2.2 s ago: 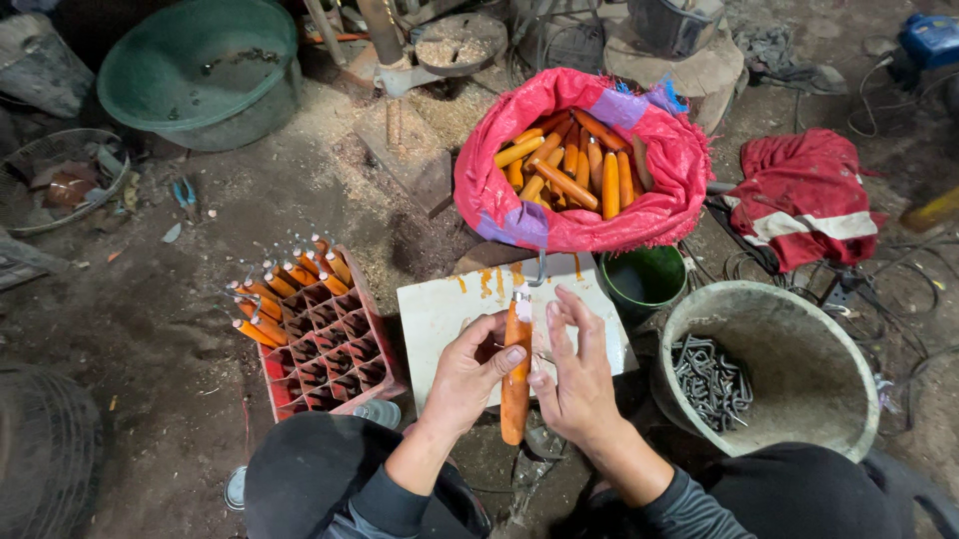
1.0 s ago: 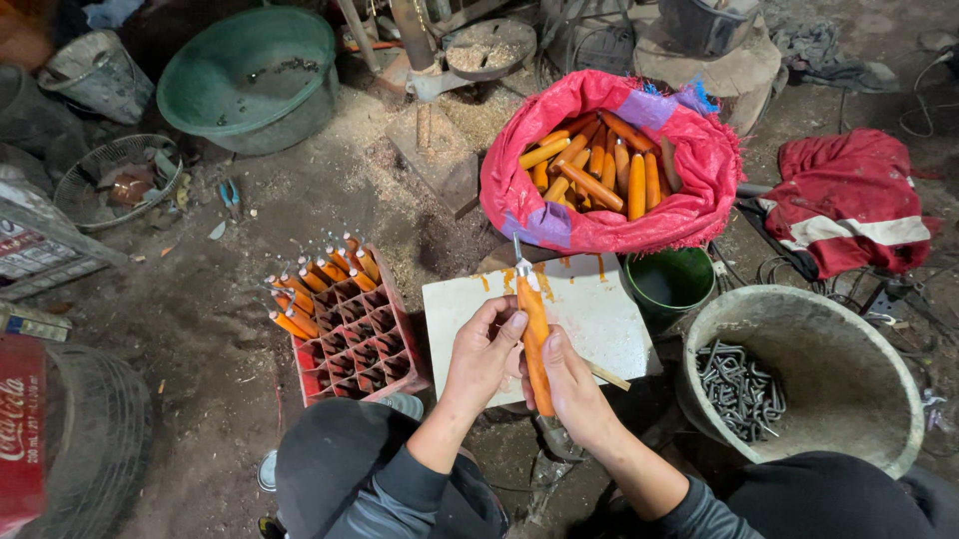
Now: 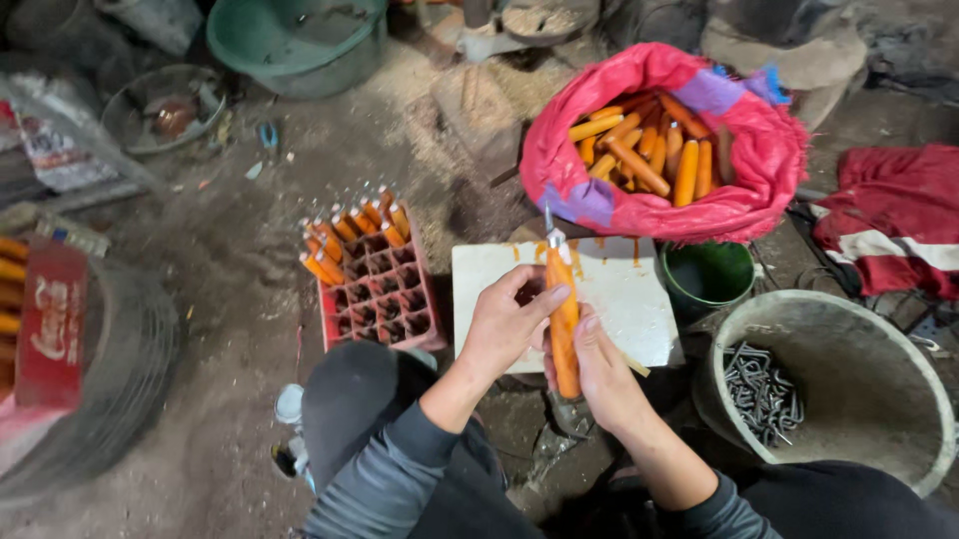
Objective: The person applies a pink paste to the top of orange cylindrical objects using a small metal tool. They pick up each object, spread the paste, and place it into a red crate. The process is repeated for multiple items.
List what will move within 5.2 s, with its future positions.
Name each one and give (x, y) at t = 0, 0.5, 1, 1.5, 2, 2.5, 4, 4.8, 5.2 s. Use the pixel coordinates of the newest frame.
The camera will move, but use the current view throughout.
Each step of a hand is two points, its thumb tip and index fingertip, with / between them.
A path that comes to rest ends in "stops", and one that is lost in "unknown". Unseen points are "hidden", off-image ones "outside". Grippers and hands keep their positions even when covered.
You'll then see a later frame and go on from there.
orange wooden handle with metal hook: (562, 320) (566, 325) (560, 312) (327, 218) (357, 228) (364, 227) hidden hidden hidden
orange wooden handle with metal collar: hidden hidden hidden hidden hidden hidden hidden (634, 128) (614, 139)
left hand: (562, 293)/(557, 285) (558, 300)/(558, 292) (568, 309)/(555, 294) (342, 219)/(328, 211) (374, 241)/(361, 228) (380, 245)/(365, 229) (629, 147)/(626, 138) (631, 146)/(626, 146) (631, 152)/(622, 167)
right hand: (590, 317)/(552, 318) (541, 331)/(544, 325) (543, 343)/(542, 321) (566, 358)/(578, 369) (574, 389)/(591, 407) (573, 395)/(596, 412) (658, 396)/(668, 384) (870, 413)/(868, 406) (848, 405)/(842, 395)

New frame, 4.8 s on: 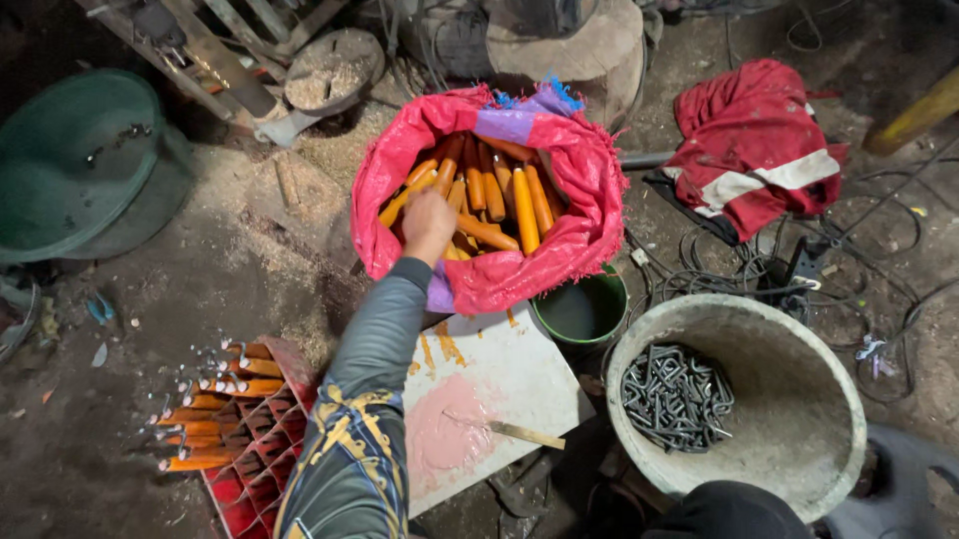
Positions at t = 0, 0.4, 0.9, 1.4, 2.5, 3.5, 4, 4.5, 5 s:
orange wooden handle with metal collar: (442, 181) (432, 195) (466, 203) (355, 370) (342, 494) (330, 466) (313, 452) (321, 456) (325, 448)
small bent metal hook: hidden hidden hidden hidden hidden hidden hidden (465, 426) (477, 407)
left hand: (447, 201)/(444, 200) (452, 203)/(453, 217) (470, 185)/(473, 176) (326, 335)/(379, 341) (319, 450)/(366, 443) (314, 428)/(352, 433) (312, 429)/(317, 416) (320, 436)/(328, 422) (328, 426)/(333, 414)
right hand: (712, 486)/(715, 464) (689, 488)/(686, 464) outside/(557, 507) (477, 423)/(485, 414) (633, 360)/(653, 356) (595, 384)/(578, 397) (644, 334)/(652, 344) (483, 435)/(496, 428) (487, 424)/(496, 428)

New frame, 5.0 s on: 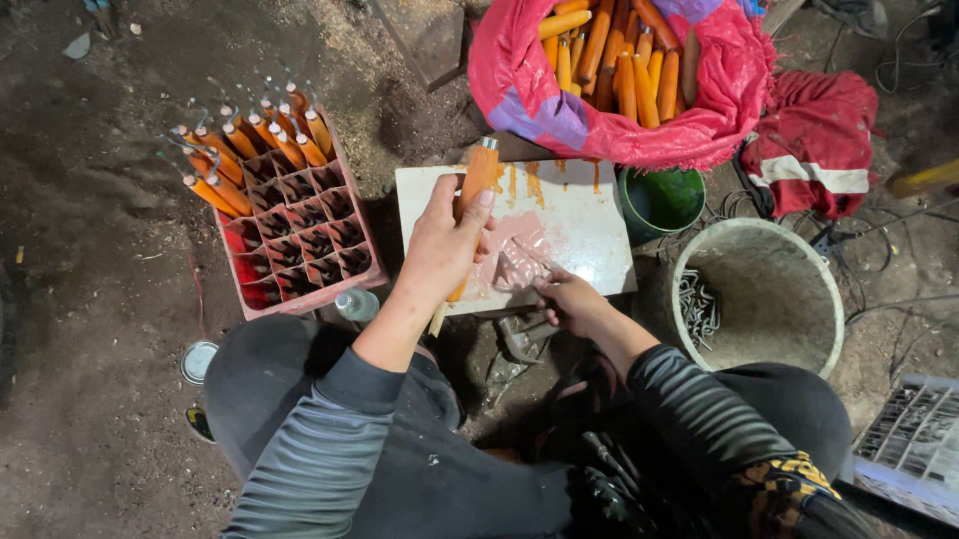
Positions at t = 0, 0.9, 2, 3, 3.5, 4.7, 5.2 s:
orange wooden handle with metal collar: (470, 219) (486, 213) (493, 203) (521, 219) (516, 251) (521, 279) (520, 269)
small bent metal hook: (530, 264) (526, 263) (528, 258) (600, 216) (606, 241) (585, 275) (582, 274)
left hand: (490, 195)/(477, 192) (508, 194)/(492, 189) (509, 206)/(494, 191) (536, 241)/(525, 199) (523, 276)/(521, 237) (526, 295)/(532, 269) (524, 295)/(533, 258)
right hand: (536, 281)/(541, 287) (532, 287)/(542, 287) (538, 277)/(544, 276) (614, 243)/(604, 273) (622, 270)/(638, 277) (588, 301)/(598, 301) (582, 302)/(597, 303)

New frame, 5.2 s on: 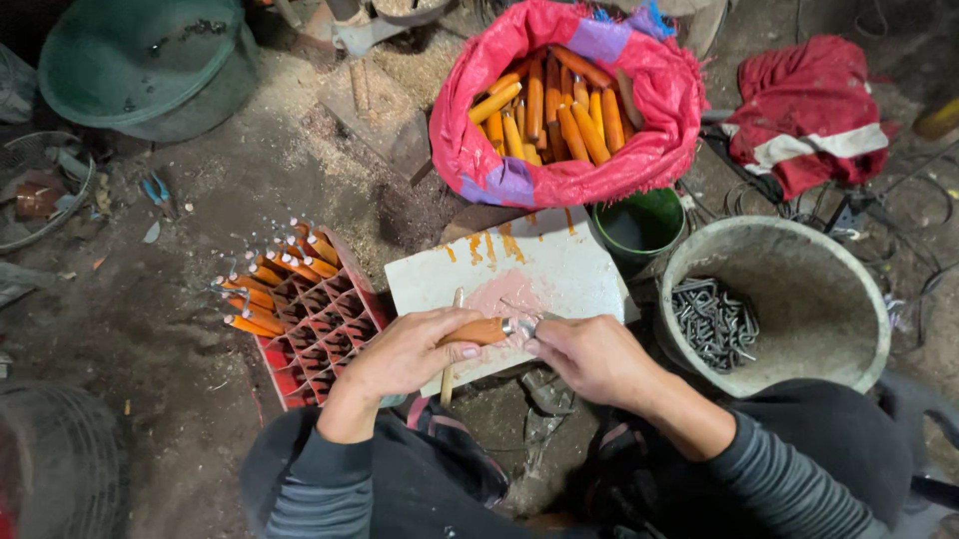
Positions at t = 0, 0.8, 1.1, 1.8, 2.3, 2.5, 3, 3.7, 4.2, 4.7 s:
orange wooden handle with metal collar: (470, 332) (452, 300) (476, 301) (486, 301) (475, 292) (476, 293) (476, 295) (467, 320) (480, 317) (476, 311)
small bent metal hook: (529, 325) (547, 280) (539, 292) (528, 303) (549, 271) (546, 274) (545, 276) (549, 269) (540, 283) (544, 273)
left hand: (476, 355)/(484, 319) (468, 322)/(460, 283) (491, 322)/(486, 284) (507, 318)/(494, 282) (492, 310)/(478, 274) (493, 311)/(478, 275) (492, 312)/(479, 275) (470, 289)/(485, 285) (487, 297)/(496, 289) (480, 296)/(486, 279)
right hand: (533, 351)/(551, 349) (572, 305)/(577, 338) (569, 308)/(578, 347) (557, 316)/(573, 354) (575, 295)/(578, 330) (570, 295)/(573, 331) (565, 299)/(569, 334) (571, 292)/(580, 328) (562, 294)/(570, 331) (556, 304)/(562, 333)

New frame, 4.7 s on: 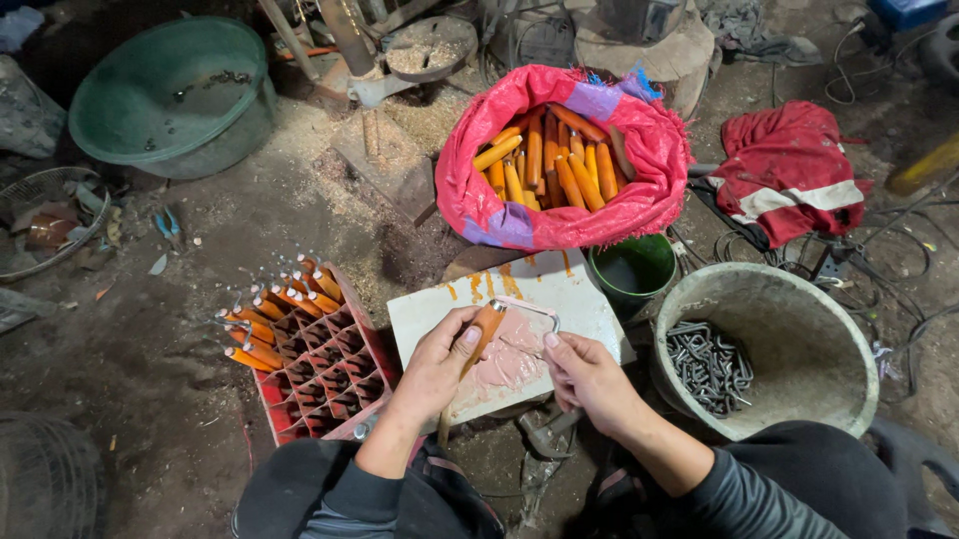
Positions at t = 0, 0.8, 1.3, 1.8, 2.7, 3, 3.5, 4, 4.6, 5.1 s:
orange wooden handle with metal collar: (474, 344) (477, 392) (478, 392) (476, 392) (418, 324) (419, 329) (425, 322) (446, 332) (461, 339) (465, 368)
small bent metal hook: (539, 310) (541, 369) (525, 377) (520, 380) (523, 371) (513, 364) (521, 375) (533, 319) (522, 329) (527, 352)
left hand: (478, 330)/(484, 314) (482, 381)/(492, 377) (501, 417)/(492, 374) (479, 395)/(483, 394) (428, 340)/(403, 319) (425, 344)/(417, 322) (431, 336)/(425, 312) (448, 348)/(449, 317) (468, 354)/(466, 321) (461, 383)/(472, 353)
right hand: (551, 340)/(556, 368) (546, 398)/(568, 393) (526, 398)/(546, 394) (516, 399)/(534, 396) (539, 388)/(549, 389) (526, 373)/(531, 394) (532, 381)/(551, 389) (552, 333)/(556, 361) (543, 342)/(550, 373) (544, 368)/(568, 376)

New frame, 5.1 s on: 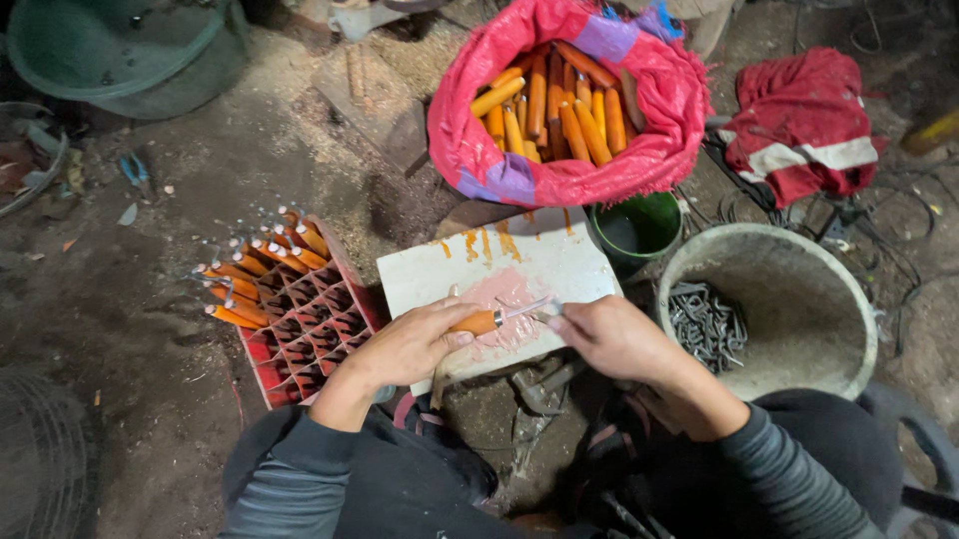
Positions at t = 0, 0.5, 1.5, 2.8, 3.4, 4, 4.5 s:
orange wooden handle with metal collar: (469, 323) (484, 352) (475, 374) (471, 378) (425, 332) (508, 319) (505, 318)
small bent metal hook: (535, 307) (526, 346) (522, 361) (522, 361) (594, 282) (555, 311) (553, 329)
left hand: (465, 339)/(475, 307) (490, 359)/(500, 331) (487, 361)/(495, 378) (482, 363)/(503, 376) (437, 323)/(450, 313) (518, 337)/(521, 306) (514, 336)/(517, 303)
right hand: (553, 324)/(577, 332) (524, 363)/(546, 362) (527, 380)/(547, 368) (532, 381)/(558, 371) (612, 306)/(627, 325) (574, 306)/(590, 353) (563, 312)/(582, 358)

